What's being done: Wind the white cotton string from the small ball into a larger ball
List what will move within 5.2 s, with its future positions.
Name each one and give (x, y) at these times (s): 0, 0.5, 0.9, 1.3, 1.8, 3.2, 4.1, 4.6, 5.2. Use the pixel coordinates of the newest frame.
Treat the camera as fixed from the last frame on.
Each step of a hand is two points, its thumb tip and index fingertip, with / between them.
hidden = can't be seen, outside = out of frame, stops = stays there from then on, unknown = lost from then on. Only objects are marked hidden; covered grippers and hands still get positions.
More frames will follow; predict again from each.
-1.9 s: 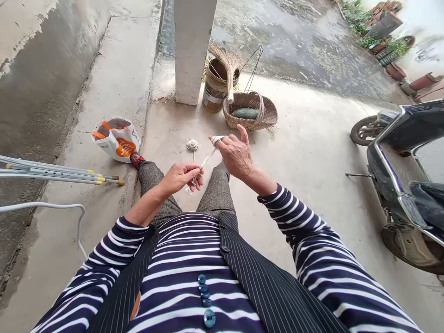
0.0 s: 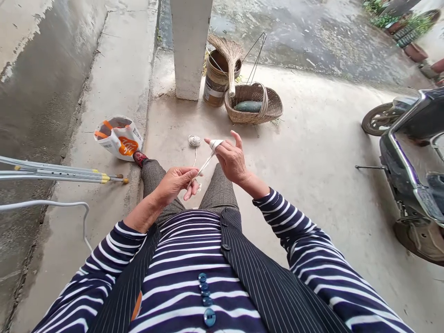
white string bundle: (216, 144) (202, 162) (192, 178) (200, 171) (202, 168) (205, 164) (216, 152) (214, 151) (207, 142)
left hand: (202, 173)/(203, 179) (195, 160)/(197, 168) (193, 169)/(184, 174) (199, 173)/(205, 169) (202, 171)/(203, 171) (196, 161)/(195, 163) (203, 178)/(200, 185) (204, 163)/(202, 152) (207, 146)/(204, 159)
right hand: (214, 150)/(203, 141) (200, 167)/(197, 166) (193, 188)/(184, 185) (201, 174)/(190, 179) (204, 165)/(200, 174) (205, 167)/(202, 172) (217, 155)/(217, 159) (213, 152)/(213, 160) (208, 145)/(208, 153)

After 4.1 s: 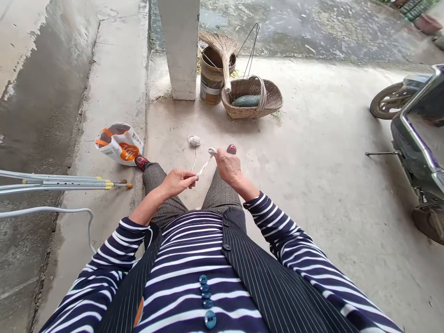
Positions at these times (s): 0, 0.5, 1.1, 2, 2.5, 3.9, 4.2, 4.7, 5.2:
white string bundle: (212, 152) (208, 151) (199, 144) (194, 163) (259, 120) (207, 170) (214, 155) (221, 135) (216, 142)
left hand: (200, 180)/(198, 186) (200, 164)/(198, 152) (200, 148)/(198, 160) (182, 134)/(189, 137) (185, 84)/(190, 94) (190, 131)/(186, 140) (198, 159)/(192, 164) (218, 193)/(208, 201) (216, 177)/(214, 182)
right hand: (214, 154)/(215, 159) (207, 153)/(208, 160) (199, 147)/(202, 154) (193, 174)/(201, 177) unknown

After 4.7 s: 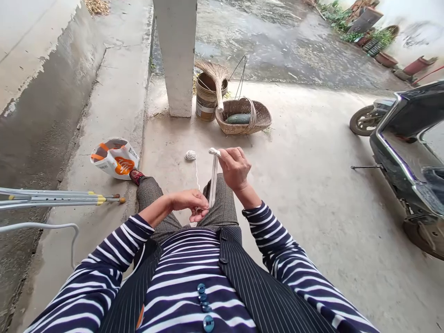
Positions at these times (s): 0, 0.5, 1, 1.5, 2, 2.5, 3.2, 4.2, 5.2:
white string bundle: (214, 153) (209, 160) (206, 153) (209, 149) (213, 147) (216, 144) (198, 176) (201, 156) (202, 152)
left hand: (211, 208)/(202, 216) (210, 191)/(209, 197) (214, 166)/(213, 162) (200, 172)/(207, 177) (194, 164)/(200, 166) (197, 185)/(203, 189) (195, 173)/(194, 174) (187, 171)/(190, 174) (195, 171)/(197, 175)
right hand: (218, 156)/(216, 155) (215, 161)/(211, 161) (211, 157)/(209, 159) (213, 151)/(212, 153) (213, 151)/(211, 154) (217, 145)/(219, 150) (202, 179)/(199, 178) (200, 158)/(199, 159) (201, 152)/(200, 154)

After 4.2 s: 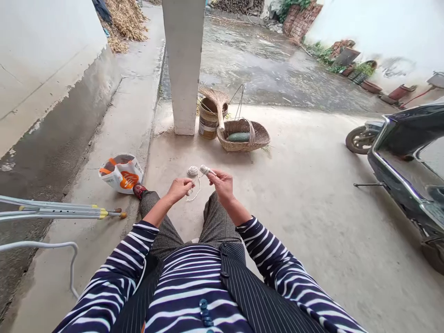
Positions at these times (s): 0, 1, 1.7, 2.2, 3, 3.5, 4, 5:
white string bundle: (205, 170) (206, 166) (222, 158) (206, 169) (196, 194) (194, 197) (195, 195) (196, 188)
left hand: (191, 185)/(194, 188) (199, 185)/(201, 188) (182, 192)/(182, 185) (206, 182)/(205, 182) (198, 180)/(196, 187) (192, 184)/(185, 185) (195, 191)/(197, 190) (196, 193)/(196, 200)
right hand: (205, 172)/(204, 173) (205, 167)/(204, 168) (223, 157)/(220, 160) (206, 169)/(204, 171) (199, 194)/(196, 197) (196, 196)/(195, 201) (195, 197)/(196, 197) (197, 189)/(197, 186)

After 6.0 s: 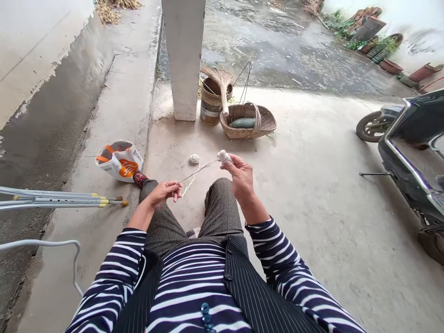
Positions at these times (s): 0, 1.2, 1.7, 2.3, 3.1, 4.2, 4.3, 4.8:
white string bundle: (223, 157) (223, 154) (206, 166) (204, 174) (195, 193) (201, 187) (202, 186) (234, 160)
left hand: (181, 186)/(182, 190) (185, 190)/(188, 191) (211, 174)/(209, 175) (208, 191)/(206, 196) (199, 189)/(195, 191) (204, 191)/(203, 199) (205, 193)/(205, 196) (192, 192)/(191, 196)
right hand: (221, 158)/(221, 155) (223, 154)/(222, 154) (206, 166)/(205, 166) (207, 172)/(204, 173) (196, 195)/(195, 189) (203, 188)/(204, 190) (204, 186)/(205, 189) (234, 163)/(239, 162)

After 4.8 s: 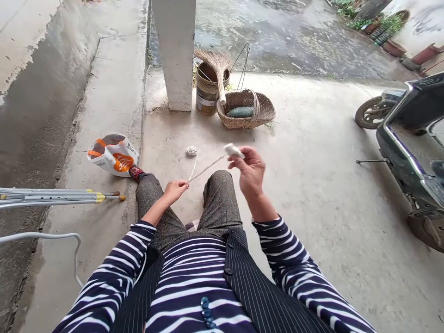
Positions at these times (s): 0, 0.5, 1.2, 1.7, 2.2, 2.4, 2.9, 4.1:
white string bundle: (232, 151) (296, 128) (226, 148) (219, 153) (212, 160) stops
left hand: (189, 185)/(189, 189) (183, 189)/(184, 192) (195, 171)/(196, 169) (212, 175)/(210, 183) (204, 174)/(203, 167) (211, 173)/(210, 171) (205, 175)/(207, 180) (208, 186)/(207, 192)
right hand: (232, 154)/(237, 153) (291, 134)/(299, 135) (225, 151)/(230, 153) (219, 156)/(225, 157) (211, 162)/(217, 164) (208, 164)/(213, 166) (210, 165)/(215, 166) (213, 162)/(218, 164)

